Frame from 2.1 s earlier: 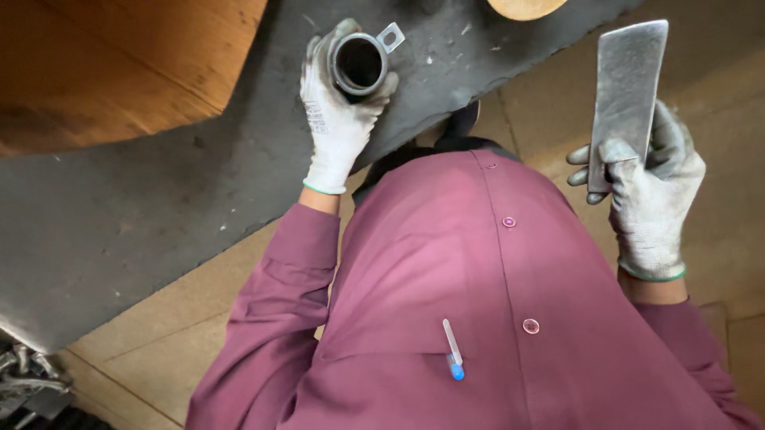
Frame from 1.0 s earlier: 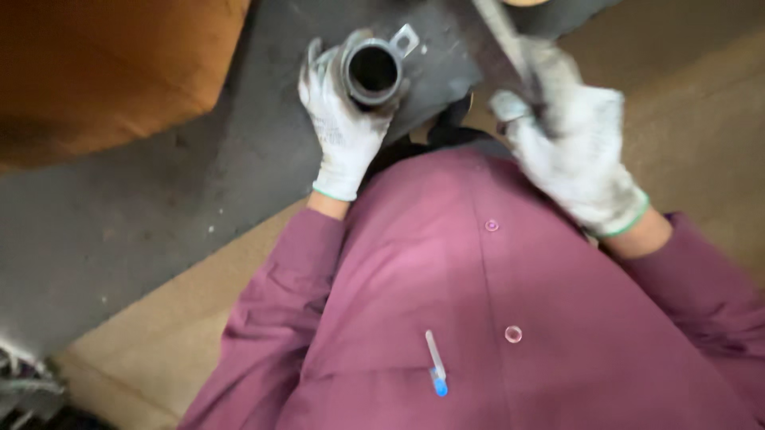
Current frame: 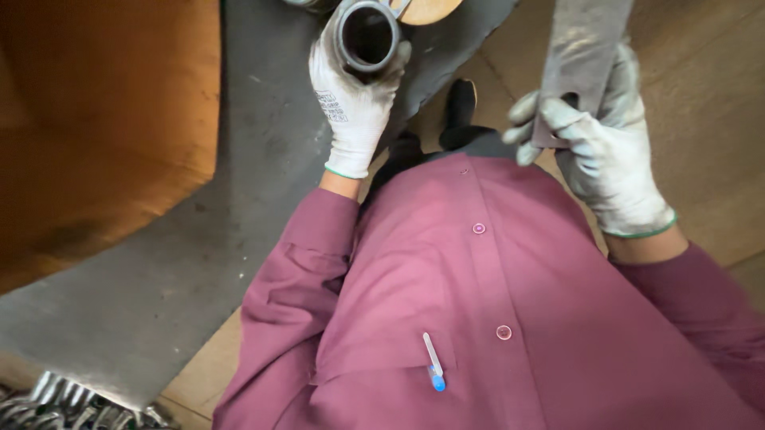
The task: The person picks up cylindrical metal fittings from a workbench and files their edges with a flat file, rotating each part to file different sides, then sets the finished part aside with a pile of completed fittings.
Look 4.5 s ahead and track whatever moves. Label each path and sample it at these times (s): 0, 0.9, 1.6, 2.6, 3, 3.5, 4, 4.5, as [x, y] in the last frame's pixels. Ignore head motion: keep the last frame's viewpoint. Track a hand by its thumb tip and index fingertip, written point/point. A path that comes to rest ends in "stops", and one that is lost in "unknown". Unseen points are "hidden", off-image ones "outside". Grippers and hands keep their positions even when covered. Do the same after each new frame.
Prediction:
cylindrical metal fitting with tab: [367, 38] [380, 41] [391, 35] [408, 35] [406, 30] [407, 16] [410, 15] [404, 9]
wide flat metal bar with slot: [582, 60] [458, 32] [461, 30] [489, 29] [501, 16] outside outside outside
left hand: [406, 46]/[352, 6] [418, 42]/outside [427, 37]/outside [435, 30]/outside [433, 24]/outside [436, 25]/outside [433, 26]/outside [440, 13]/outside
right hand: [552, 100]/[584, 44] [479, 65]/outside [485, 67]/outside [500, 51]/outside [498, 36]/outside [504, 33]/outside [502, 38]/outside [515, 6]/outside

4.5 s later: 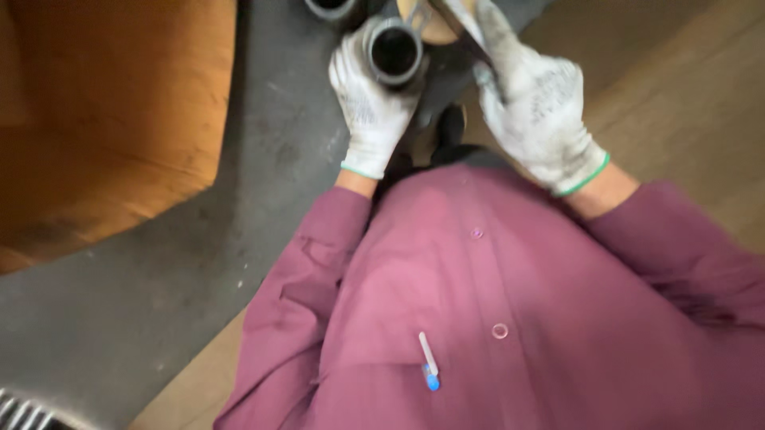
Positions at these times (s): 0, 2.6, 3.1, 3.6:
cylindrical metal fitting with tab: [394, 53] [353, 74] stops
wide flat metal bar with slot: [460, 24] outside outside hidden
brown cardboard box: [110, 119] [110, 119] [25, 187] [65, 220]
left hand: [426, 62]/[381, 23] [27, 141]/outside outside [49, 172]/[22, 178]
right hand: [489, 66]/outside outside outside [516, 112]/[515, 94]

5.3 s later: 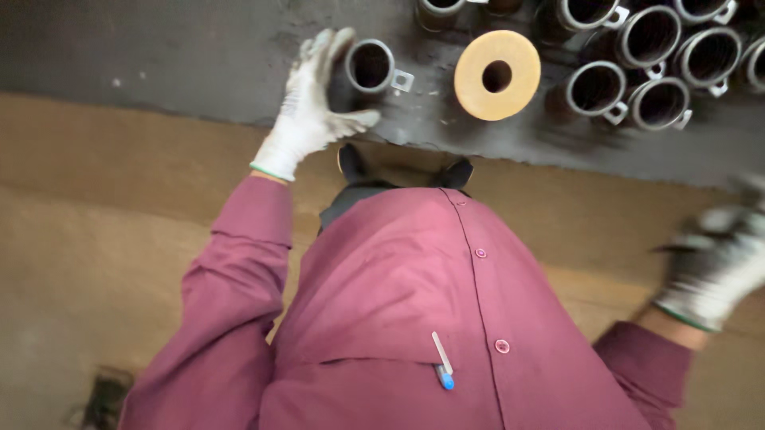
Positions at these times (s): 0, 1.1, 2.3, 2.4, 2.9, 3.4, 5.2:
cylindrical metal fitting with tab: [368, 68] [359, 64] [349, 72] [349, 77] [342, 71] [333, 71] [354, 69]
flat metal file: hidden [371, 61] [352, 83] [341, 47] [345, 33] [339, 42] [391, 141]
left hand: [372, 117]/[331, 32] [334, 81]/[339, 35] [326, 89]/[338, 30] [324, 90]/[333, 37] [317, 84]/[333, 32] [314, 79]/[329, 30] [331, 80]/[329, 54]

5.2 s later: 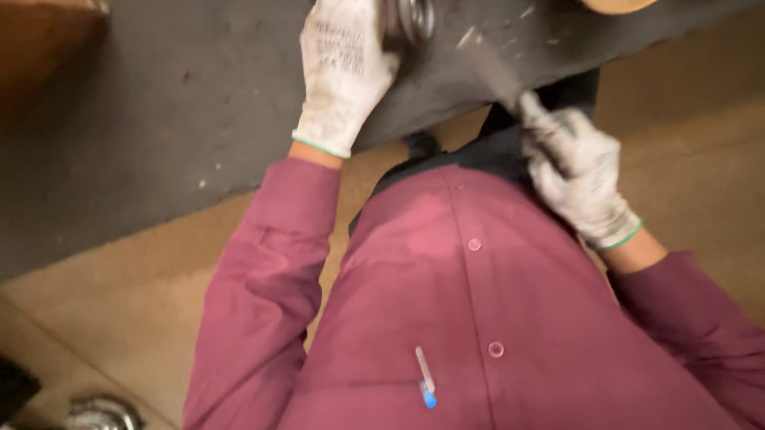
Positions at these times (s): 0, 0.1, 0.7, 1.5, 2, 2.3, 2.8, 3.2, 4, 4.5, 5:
cylindrical metal fitting with tab: [403, 20] [402, 22] [400, 34] [337, 20] [314, 47] [331, 70] [351, 114] [363, 124] [363, 125] [346, 132] [347, 137]
flat metal file: [504, 81] [476, 57] [419, 33] [537, 57] [512, 57] [446, 122] [421, 140] [425, 148] [433, 158] [474, 144] [463, 84]
right hand: [522, 142]/[512, 97] [510, 130]/[497, 82] [486, 112]/[459, 52] [539, 111]/[547, 68] [525, 114]/[536, 78] [485, 145]/[462, 119] [481, 167]/[436, 131] [482, 169]/[428, 143] [473, 181]/[417, 138] [523, 164]/[478, 129] [527, 130]/[497, 84]

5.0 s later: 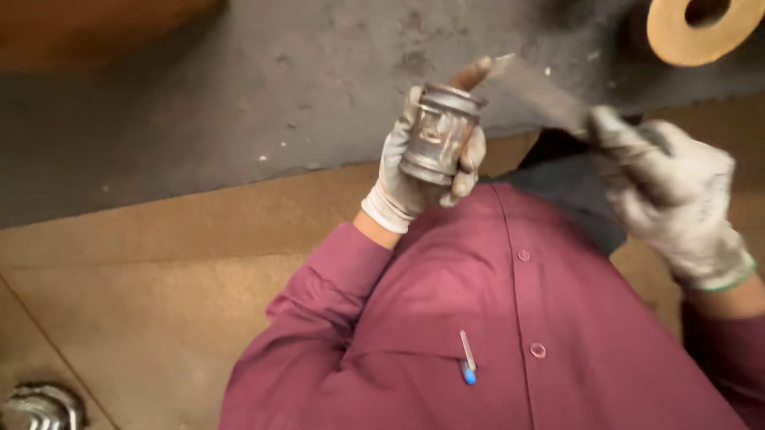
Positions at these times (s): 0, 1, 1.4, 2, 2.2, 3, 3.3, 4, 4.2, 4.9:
cylindrical metal fitting with tab: [440, 134] [414, 85] [418, 91] [401, 100] [409, 82] [420, 76] [413, 73] [403, 60] [396, 36] hidden
flat metal file: [556, 104] [439, 133] [473, 140] [565, 28] [569, 28] [562, 28] [560, 30] [560, 31] [562, 31] [565, 14]
left hand: [402, 86]/[483, 64] [360, 71]/[421, 68] [363, 78]/[435, 82] [347, 85]/[420, 40] [348, 66]/[411, 35] [451, 122]/[400, 20] [453, 105]/[388, 18] [440, 93]/[381, 24] [427, 59]/outside unknown
right hand: [605, 154]/[596, 105] [528, 165]/[502, 135] [532, 156]/[515, 139] [592, 84]/[604, 38] [593, 83]/[605, 39] [578, 81]/[594, 33] [576, 82]/[595, 35] [574, 83]/[596, 39] [577, 83]/[598, 32] [583, 74]/[605, 18]

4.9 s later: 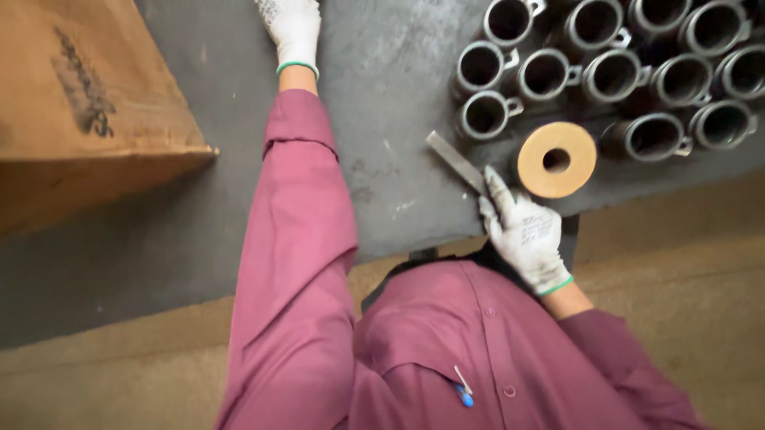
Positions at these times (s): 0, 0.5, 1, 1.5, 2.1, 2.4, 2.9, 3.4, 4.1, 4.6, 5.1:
flat metal file: [460, 165] [480, 207] [523, 186] [437, 186] [446, 204] [449, 196] [449, 187] [437, 208] [419, 182] [444, 218] [477, 231]
cylindrical metal fitting with tab: [483, 117] [483, 117] [416, 176] [416, 175] [422, 177] [419, 178] [416, 178] [413, 188] [408, 193] [413, 189] [421, 205]
right hand: [481, 202]/[486, 168] [496, 219]/[499, 194] [515, 217]/[527, 193] [462, 225]/[458, 200] [468, 238]/[462, 212] [454, 211]/[449, 194] [468, 225]/[464, 200] [458, 239]/[453, 200] [453, 242]/[451, 207] [478, 268]/[470, 230] [494, 275]/[495, 244]

